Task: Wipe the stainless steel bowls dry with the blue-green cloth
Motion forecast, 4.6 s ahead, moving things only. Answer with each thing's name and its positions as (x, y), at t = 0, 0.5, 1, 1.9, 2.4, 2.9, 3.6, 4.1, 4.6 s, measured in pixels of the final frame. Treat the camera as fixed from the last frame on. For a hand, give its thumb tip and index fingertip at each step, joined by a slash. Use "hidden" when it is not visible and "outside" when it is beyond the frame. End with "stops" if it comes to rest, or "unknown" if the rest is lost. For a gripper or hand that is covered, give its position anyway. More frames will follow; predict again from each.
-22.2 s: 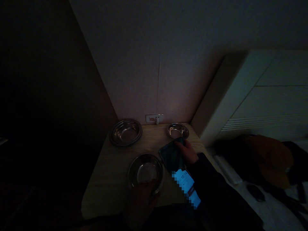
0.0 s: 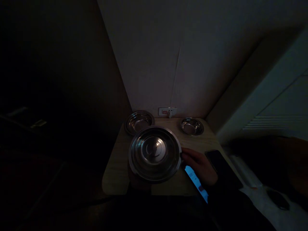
medium stainless steel bowl: (154, 154) (161, 149) (174, 136) (171, 137) stops
small stainless steel bowl: (191, 126) (191, 126) (191, 126) (191, 126) (191, 126) (191, 124) (190, 119) (172, 131) (170, 135)
right hand: (181, 154)/(174, 150) (186, 147)/(179, 143) (190, 132)/(187, 133) (183, 136)/(182, 136) (201, 133)/(199, 135) unknown

